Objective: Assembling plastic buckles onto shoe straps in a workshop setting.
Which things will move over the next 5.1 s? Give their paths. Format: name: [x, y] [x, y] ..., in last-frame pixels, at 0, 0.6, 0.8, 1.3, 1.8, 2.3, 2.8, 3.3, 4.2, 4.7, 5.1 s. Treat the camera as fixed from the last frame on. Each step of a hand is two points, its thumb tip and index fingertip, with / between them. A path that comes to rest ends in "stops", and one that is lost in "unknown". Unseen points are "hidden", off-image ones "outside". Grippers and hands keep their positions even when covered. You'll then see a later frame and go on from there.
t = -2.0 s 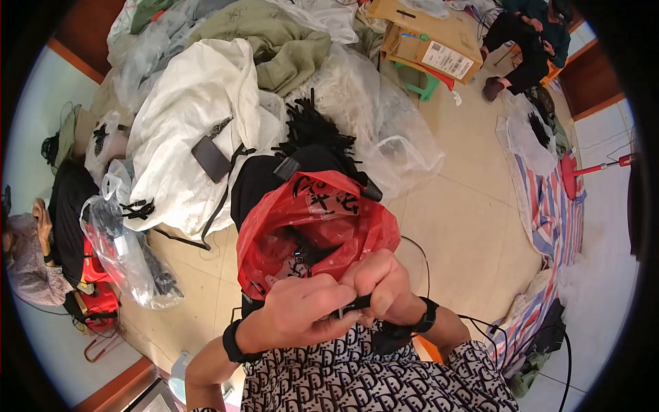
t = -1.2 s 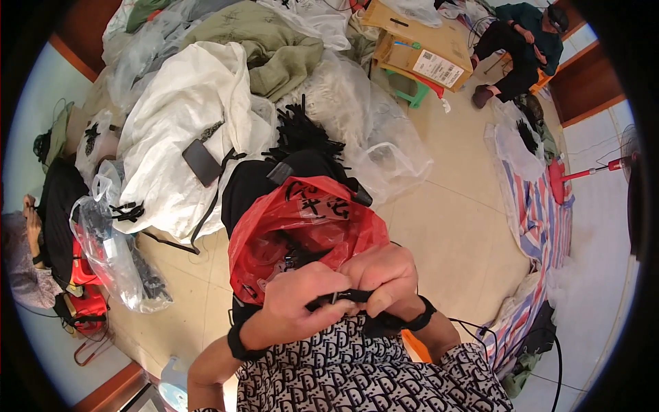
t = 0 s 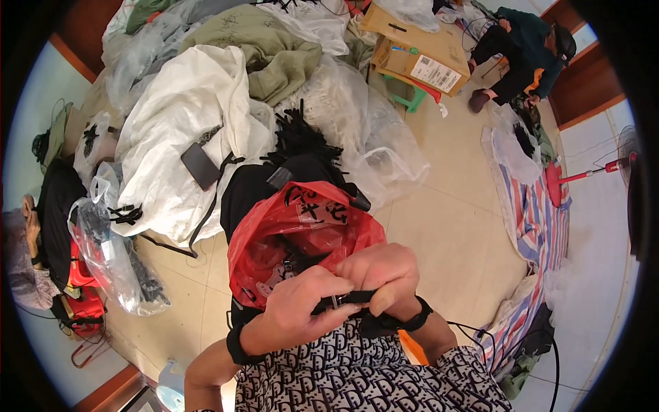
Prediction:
black strap with buckle: [346, 299] [344, 293] [356, 287] [358, 267] [351, 265] [350, 264] [350, 264] [350, 264] [333, 257] [331, 266] [323, 277]
left hand: [356, 305]/[351, 286] [350, 301]/[353, 285] [339, 290]/[352, 274] [338, 276]/[350, 253] [337, 267]/[341, 250] [332, 265]/[329, 252] [333, 265]/[331, 253] [335, 266]/[330, 254] [331, 263]/[327, 246] [328, 271]/[327, 255] [323, 279]/[330, 261]
right hand: [373, 315]/[369, 298] [371, 300]/[366, 296] [370, 299]/[365, 293] [379, 279]/[369, 278] [372, 277]/[367, 274] [365, 280]/[364, 277] [366, 280]/[365, 274] [367, 284]/[368, 271] [336, 290]/[357, 273] [344, 272]/[339, 261] [339, 276]/[338, 265]

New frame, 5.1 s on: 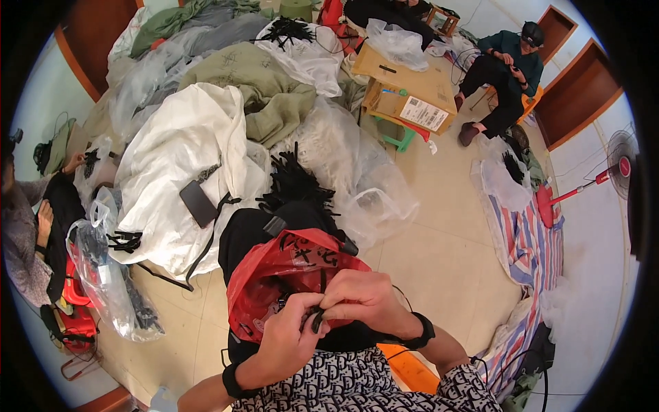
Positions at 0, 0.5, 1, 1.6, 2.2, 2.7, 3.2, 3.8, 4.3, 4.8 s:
black strap with buckle: [315, 314] [314, 299] [314, 302] [326, 289] [325, 314] [335, 326] [326, 326] [323, 339] [318, 307] hidden
left hand: [315, 316]/[321, 300] [310, 303]/[315, 289] [319, 306]/[320, 285] [319, 288]/[320, 278] [312, 316]/[313, 309] [324, 325]/[327, 319] [323, 321]/[326, 316] [327, 320]/[328, 319] [314, 308]/[307, 299] [322, 323]/[332, 308]
right hand: [329, 313]/[329, 304] [330, 296]/[331, 287] [333, 295]/[331, 285] [331, 291]/[328, 276] [346, 311]/[331, 307] [343, 327]/[340, 317] [334, 330]/[325, 318] [336, 347]/[330, 328] [325, 312]/[323, 302] [347, 328]/[350, 317]

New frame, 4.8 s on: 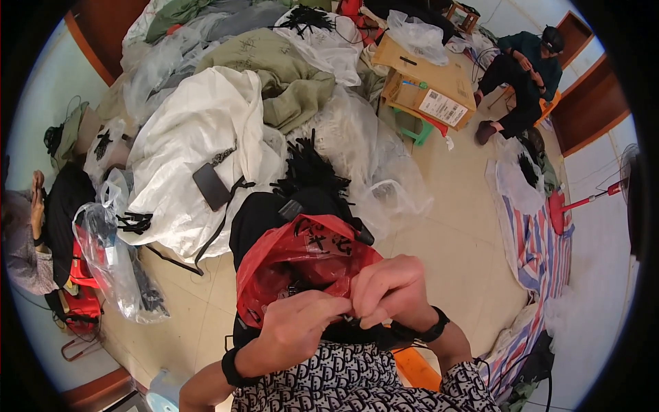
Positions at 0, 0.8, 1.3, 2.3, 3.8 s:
black strap: hidden hidden hidden [347, 263] [360, 267]
left hand: [332, 314]/[344, 299] [296, 289]/[296, 281] [290, 296]/[291, 290] [294, 301]/[296, 297] [311, 272]/[320, 271]
right hand: [358, 321]/[362, 309] [338, 296]/[337, 293] [333, 294]/[336, 291] [353, 264]/[348, 247] [364, 274]/[367, 262]

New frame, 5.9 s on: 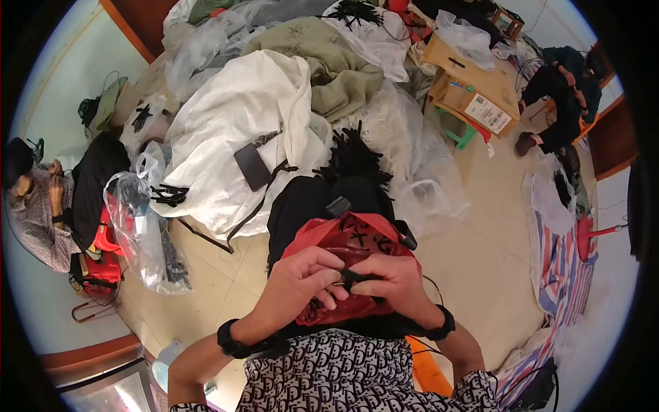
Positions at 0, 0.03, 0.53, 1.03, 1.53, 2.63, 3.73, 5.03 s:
black strap: [352, 277] [352, 277] [357, 273] [352, 279] [355, 281] [363, 280] [350, 285] [345, 289]
left hand: [334, 275]/[339, 267] [334, 274]/[339, 266] [336, 272]/[342, 266] [334, 269]/[339, 262] [339, 275]/[348, 261] [354, 281]/[363, 267] [340, 289]/[351, 272] [357, 302]/[371, 290]
right hand: [357, 288]/[352, 271] [355, 288]/[351, 271] [363, 282]/[360, 265] [354, 291]/[346, 260] [356, 289]/[347, 270] [368, 289]/[360, 258] [360, 293]/[357, 285] [352, 296]/[349, 304]

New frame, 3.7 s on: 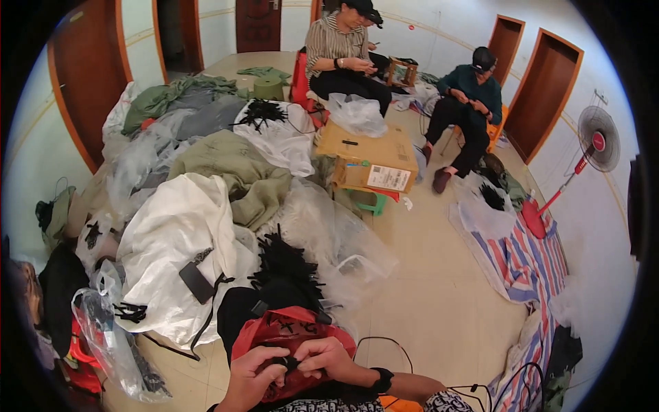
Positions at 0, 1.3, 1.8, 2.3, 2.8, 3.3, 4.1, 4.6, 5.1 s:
black strap: [288, 363] [281, 365] [278, 357] [295, 369] [302, 375] [310, 381] [316, 380] [308, 376] [314, 380]
left hand: [279, 366]/[284, 352] [288, 371]/[296, 361] [294, 365]/[297, 353] [299, 373]/[299, 359] [312, 395]/[307, 387] [312, 391]/[305, 375] [316, 389]/[316, 373] [317, 383]/[312, 366] [312, 389]/[309, 373]
right hand: [300, 367]/[296, 361] [291, 370]/[292, 376] [290, 369]/[286, 360] [303, 371]/[308, 364] [319, 397]/[330, 382] [316, 389]/[326, 381] [328, 384]/[332, 384] [322, 385]/[324, 380] [318, 391]/[322, 381]

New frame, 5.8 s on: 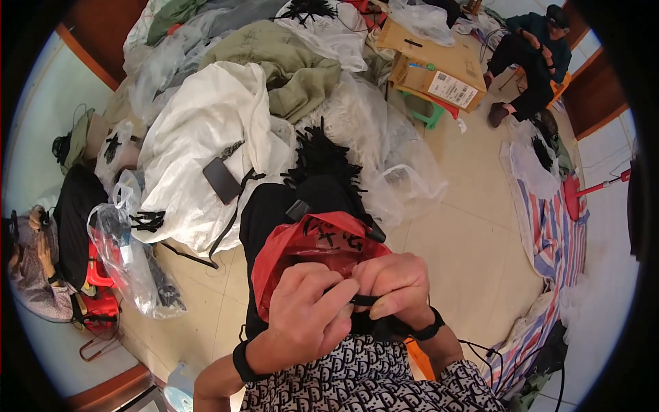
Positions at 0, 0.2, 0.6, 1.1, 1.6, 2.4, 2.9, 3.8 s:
black strap: [361, 300] [359, 297] [360, 287] [354, 284] [346, 282] [337, 297] [328, 298] [339, 292]
small buckle: hidden hidden hidden [341, 283] [343, 280] [339, 295] [336, 296] [332, 298]
left hand: [341, 307]/[353, 283] [344, 308]/[356, 282] [330, 291]/[344, 270] [343, 289]/[350, 273] [344, 287]/[345, 268] [339, 302]/[336, 283] [342, 304]/[332, 275] [329, 304]/[331, 295]
right hand: [369, 316]/[378, 304] [368, 316]/[376, 301] [366, 306]/[377, 291] [368, 304]/[379, 289] [348, 308]/[364, 297] [350, 307]/[348, 293] [346, 287]/[351, 282] [347, 294]/[325, 285]

